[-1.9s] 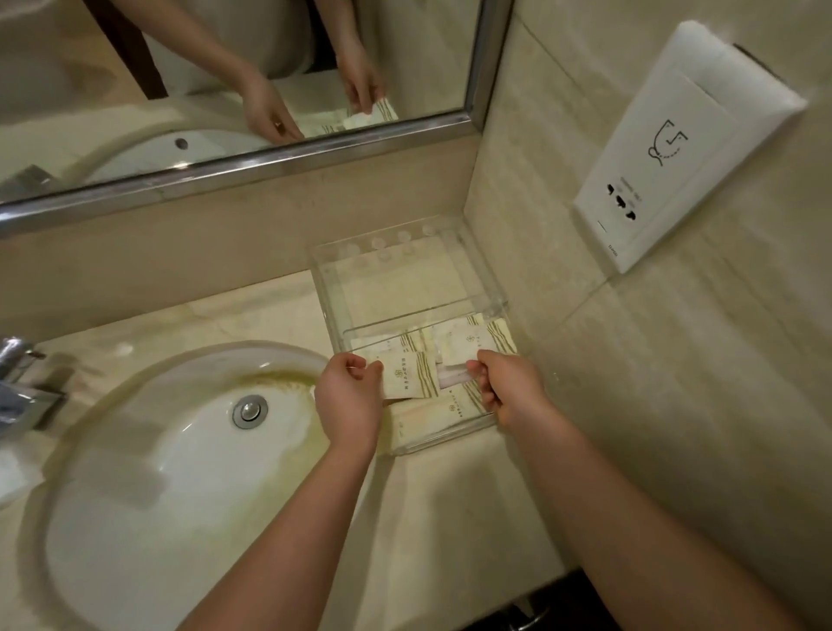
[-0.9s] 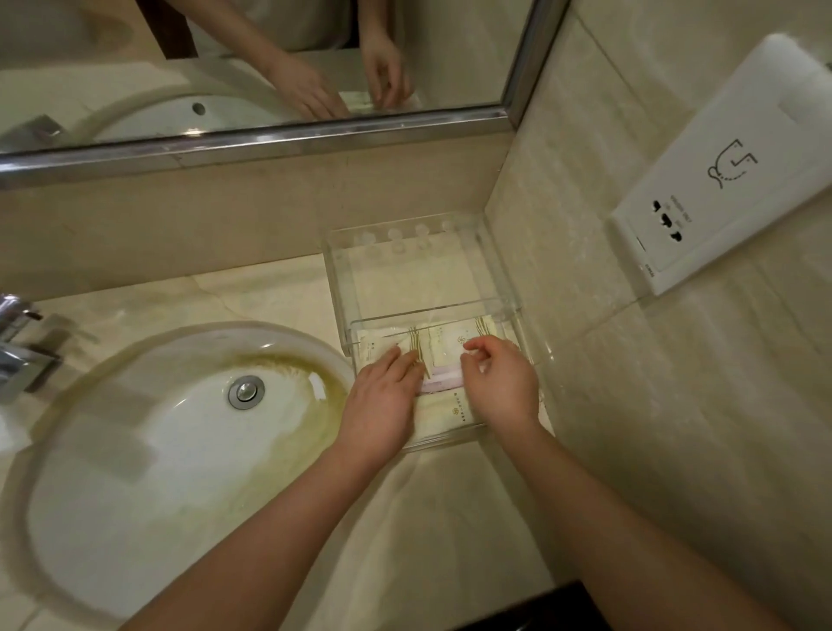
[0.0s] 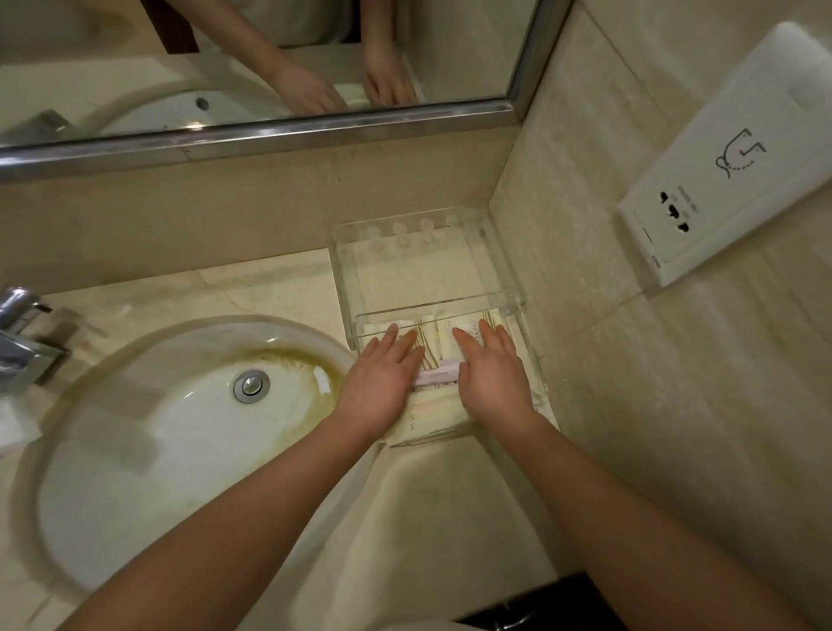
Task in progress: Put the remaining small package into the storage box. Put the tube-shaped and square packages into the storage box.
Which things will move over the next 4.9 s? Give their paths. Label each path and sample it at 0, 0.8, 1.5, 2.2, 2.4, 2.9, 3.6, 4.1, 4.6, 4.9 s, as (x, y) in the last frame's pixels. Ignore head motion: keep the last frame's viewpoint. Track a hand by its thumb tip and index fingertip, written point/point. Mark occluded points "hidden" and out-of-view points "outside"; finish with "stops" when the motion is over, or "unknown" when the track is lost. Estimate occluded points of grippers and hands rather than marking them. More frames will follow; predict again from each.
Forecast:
long pink wrapped package: (438, 375) (430, 370) (461, 366) stops
tube in translucent wrapper: hidden hidden outside outside outside outside outside (319, 518) (351, 404) (357, 379)
square translucent white packet: (13, 422) (13, 422) (13, 422) (2, 419) (29, 412) outside (27, 487) (394, 484) (415, 410) (418, 393)
small cream striped packet: hidden hidden outside outside outside outside outside (417, 446) (496, 382) (506, 361)
left hand: (407, 372)/(417, 346) (410, 375)/(415, 348) (86, 576)/(94, 525) outside outside outside outside (372, 521)/(364, 518) (387, 417)/(378, 426) (392, 398)/(384, 406)
right hand: (471, 361)/(461, 323) (443, 364)/(448, 326) (168, 501)/(163, 455) outside outside/(13, 396) outside outside (404, 492)/(427, 555) (487, 431)/(484, 387) (495, 401)/(493, 366)

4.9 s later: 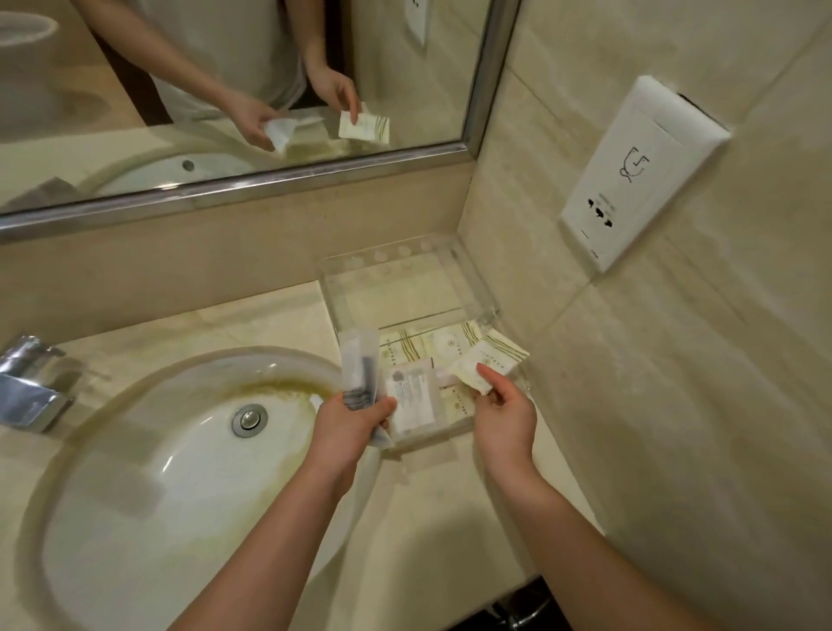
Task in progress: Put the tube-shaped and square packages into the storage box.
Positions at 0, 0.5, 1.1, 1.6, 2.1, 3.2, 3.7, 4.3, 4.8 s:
tube in translucent wrapper: (360, 380) (359, 373) (372, 369) (398, 391) (405, 393) (439, 375) (434, 383) (395, 323) (395, 323)
square translucent white packet: (413, 398) (417, 382) (429, 376) (507, 378) (515, 375) (488, 343) (478, 345) (463, 294) (463, 294)
small cream striped packet: (489, 360) (456, 341) stops
clear storage box drawer: (442, 383) (442, 383) (442, 383) (442, 383) (442, 383) (442, 383) (442, 383) (437, 379) (428, 355)
left hand: (391, 401)/(384, 409) (387, 396)/(382, 400) (398, 384)/(398, 391) (394, 392)/(395, 400) (396, 386)/(389, 411) (453, 416)/(431, 372) (443, 402)/(423, 356) (375, 399)/(378, 429) (380, 363)/(372, 389)
right hand: (483, 397)/(478, 365) (453, 343)/(448, 331) (422, 381)/(419, 374) (491, 389)/(489, 377) (498, 382)/(493, 368) (483, 364)/(492, 331) (460, 373)/(472, 336) (501, 385)/(527, 389) (491, 358)/(512, 362)

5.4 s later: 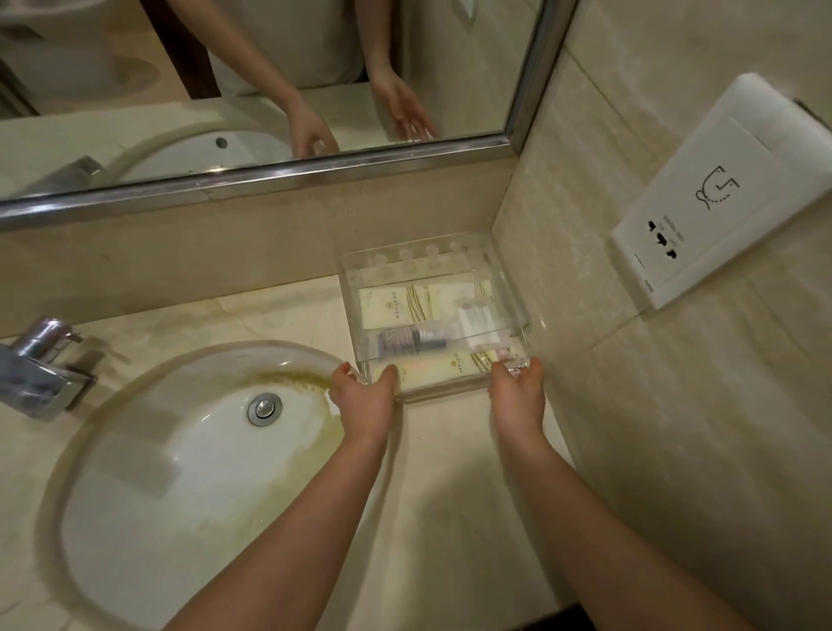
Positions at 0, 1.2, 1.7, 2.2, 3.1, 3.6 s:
clear storage box drawer: (439, 337) (437, 329) (439, 337) (439, 337) (435, 326) (434, 320)
left hand: (393, 365)/(351, 364) (383, 363)/(361, 367) (403, 383)/(363, 368) (397, 376)/(357, 371) (394, 363)/(358, 363) (392, 355)/(354, 357)
right hand: (493, 364)/(529, 354) (496, 355)/(482, 353) (483, 381)/(492, 366) (477, 366)/(481, 374) (481, 336)/(478, 358) (475, 337)/(470, 352)

